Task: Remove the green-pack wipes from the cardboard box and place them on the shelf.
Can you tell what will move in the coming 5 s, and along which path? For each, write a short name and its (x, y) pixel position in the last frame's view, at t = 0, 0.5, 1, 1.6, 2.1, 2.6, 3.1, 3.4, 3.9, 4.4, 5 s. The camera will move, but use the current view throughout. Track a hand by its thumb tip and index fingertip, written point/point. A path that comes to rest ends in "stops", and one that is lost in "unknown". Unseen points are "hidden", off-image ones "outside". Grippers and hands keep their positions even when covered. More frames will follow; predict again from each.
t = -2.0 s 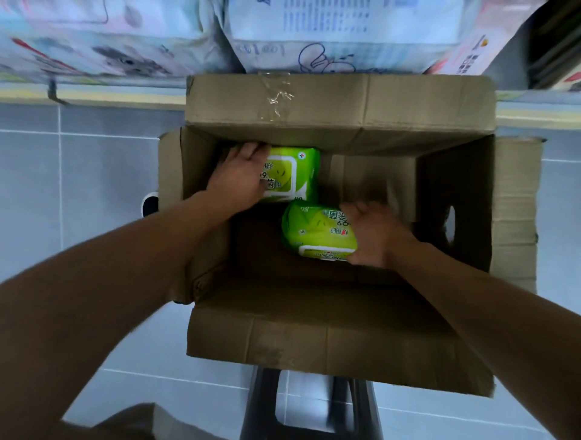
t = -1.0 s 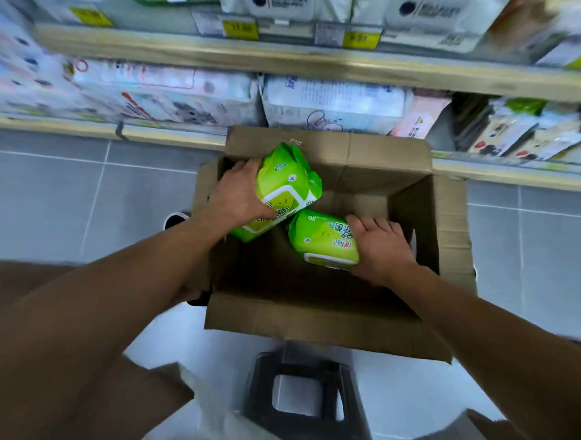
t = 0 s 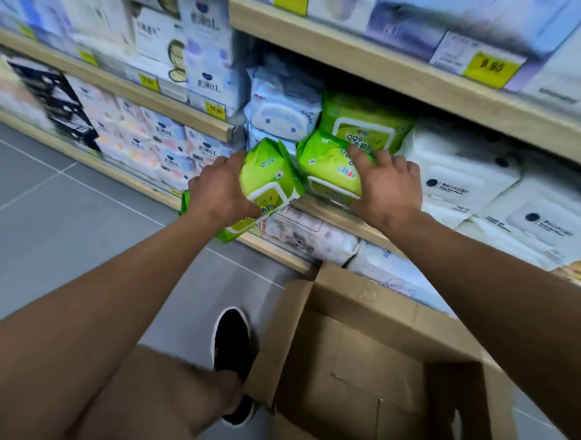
green wipes pack: (247, 191) (238, 174) (256, 173) (265, 170) (257, 167) (258, 164) (268, 154) (320, 136) (356, 137) (363, 136) (354, 133)
green wipes pack: (343, 171) (329, 159) (344, 167) (345, 169) (341, 168) (343, 166) (345, 169) (336, 180) stops
left hand: (262, 214)/(244, 154) (252, 198)/(241, 141) (268, 197)/(259, 141) (273, 193)/(269, 138) (266, 190)/(258, 136) (267, 187)/(260, 133) (276, 181)/(273, 119) (328, 162)/(336, 102) (351, 155)/(372, 114) (344, 140)/(361, 103) (329, 131)/(345, 100)
right hand: (355, 198)/(353, 142) (341, 174)/(328, 128) (349, 187)/(348, 143) (358, 173)/(357, 148) (324, 185)/(321, 141) (331, 173)/(327, 134) (343, 182)/(339, 143) (401, 174)/(408, 130) (406, 184)/(430, 133) (396, 178)/(420, 130) (374, 142)/(372, 106)

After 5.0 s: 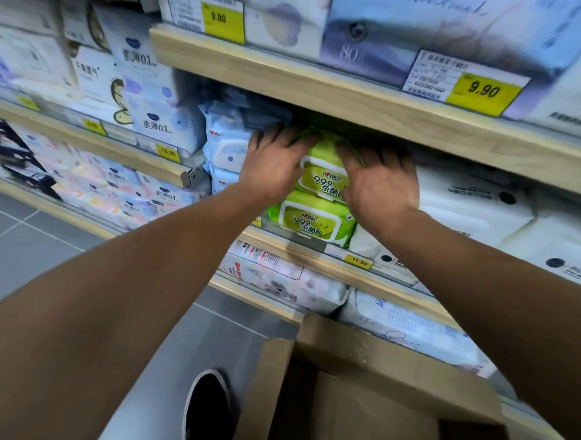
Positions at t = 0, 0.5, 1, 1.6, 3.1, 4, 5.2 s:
left hand: (298, 169)/(312, 134) (273, 177)/(271, 133) (290, 252)/(289, 204) (298, 201)/(299, 151) (256, 166)/(267, 134) (252, 192)/(259, 170) (254, 194)/(253, 191)
right hand: (351, 180)/(344, 139) (327, 201)/(323, 148) (322, 267)/(320, 225) (346, 208)/(341, 177) (323, 178)/(312, 136) (301, 181)/(299, 134) (299, 181)/(299, 135)

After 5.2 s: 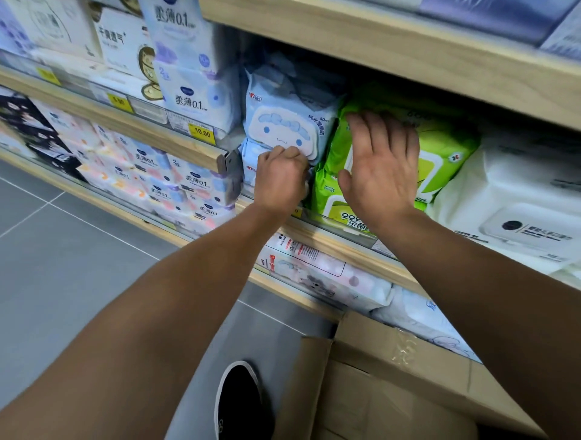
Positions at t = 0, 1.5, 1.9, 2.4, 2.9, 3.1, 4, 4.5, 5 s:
green wipes pack: (402, 156) (399, 153) (399, 153) (399, 153) (399, 153) (390, 154) (390, 154) (391, 157) (382, 155)
light blue wipes pack: (289, 118) (274, 135) (274, 134) (276, 133) (285, 135) (267, 122) stops
left hand: (296, 182)/(295, 178) (260, 125)/(257, 104) (268, 169)/(275, 98) (280, 155)/(278, 94) (288, 134)/(274, 79) (351, 158)/(364, 105) (364, 159)/(373, 108) (370, 149)/(382, 107) (354, 168)/(364, 99)
right hand: (354, 169)/(359, 114) (305, 135)/(314, 127) (304, 155)/(304, 100) (301, 150)/(303, 97) (335, 164)/(347, 99) (405, 178)/(419, 123) (419, 161)/(427, 122) (419, 167)/(431, 117) (416, 163)/(422, 123)

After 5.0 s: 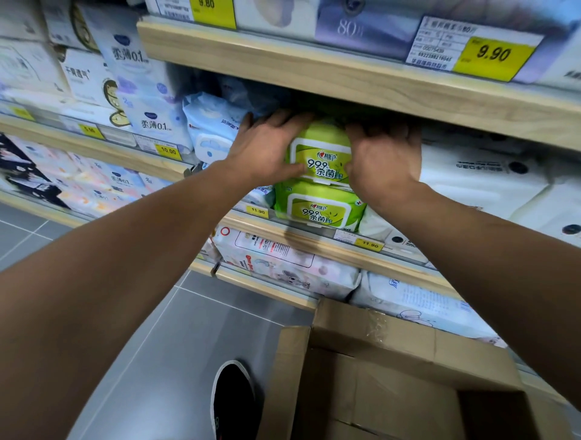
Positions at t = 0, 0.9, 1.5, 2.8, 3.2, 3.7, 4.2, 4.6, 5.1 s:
left hand: (302, 168)/(303, 108) (293, 162)/(294, 121) (418, 210)/(421, 156) (466, 215)/(505, 165) (426, 287)/(438, 243) (418, 286)/(432, 239) (498, 228)/(514, 168) (483, 228)/(510, 170) (521, 280)/(533, 216)
right hand: (352, 159)/(353, 124) (320, 179)/(318, 124) (466, 262)/(482, 208) (550, 246)/outside (543, 329)/(577, 279) (525, 331)/(556, 278) (548, 247)/outside (542, 248)/outside (576, 328)/outside

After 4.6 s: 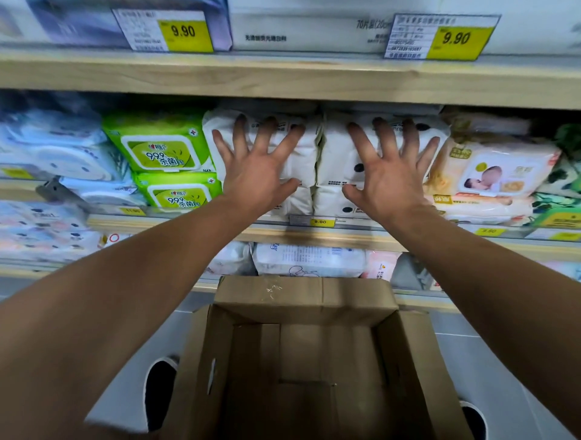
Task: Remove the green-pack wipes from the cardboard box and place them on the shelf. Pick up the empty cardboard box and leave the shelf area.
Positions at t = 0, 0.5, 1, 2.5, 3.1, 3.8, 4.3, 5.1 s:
open cardboard box: (309, 377) (309, 377) (309, 377) (282, 393) (197, 389) outside hidden hidden
left hand: (297, 178)/(296, 124) (306, 213)/(300, 158) (281, 366)/(268, 315) (162, 402)/(149, 358) outside/(1, 404) unknown
right hand: (345, 184)/(357, 123) (357, 241)/(369, 178) (383, 398)/(400, 339) (381, 395)/(390, 347) (292, 359)/(287, 312) outside unknown

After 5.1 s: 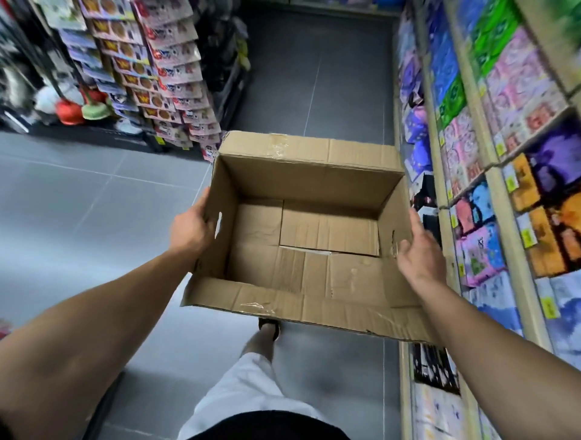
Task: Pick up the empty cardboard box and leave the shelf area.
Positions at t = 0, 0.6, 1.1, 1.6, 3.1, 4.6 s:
open cardboard box: (307, 241) (335, 88) (359, 19) outside outside (365, 10)
left hand: (214, 216)/(209, 184) (277, 66)/(271, 44) (312, 1)/outside outside outside (346, 9)/(344, 2)
right hand: (406, 241)/(415, 208) (405, 92)/(413, 68) (414, 16)/outside outside outside (380, 15)/(386, 9)

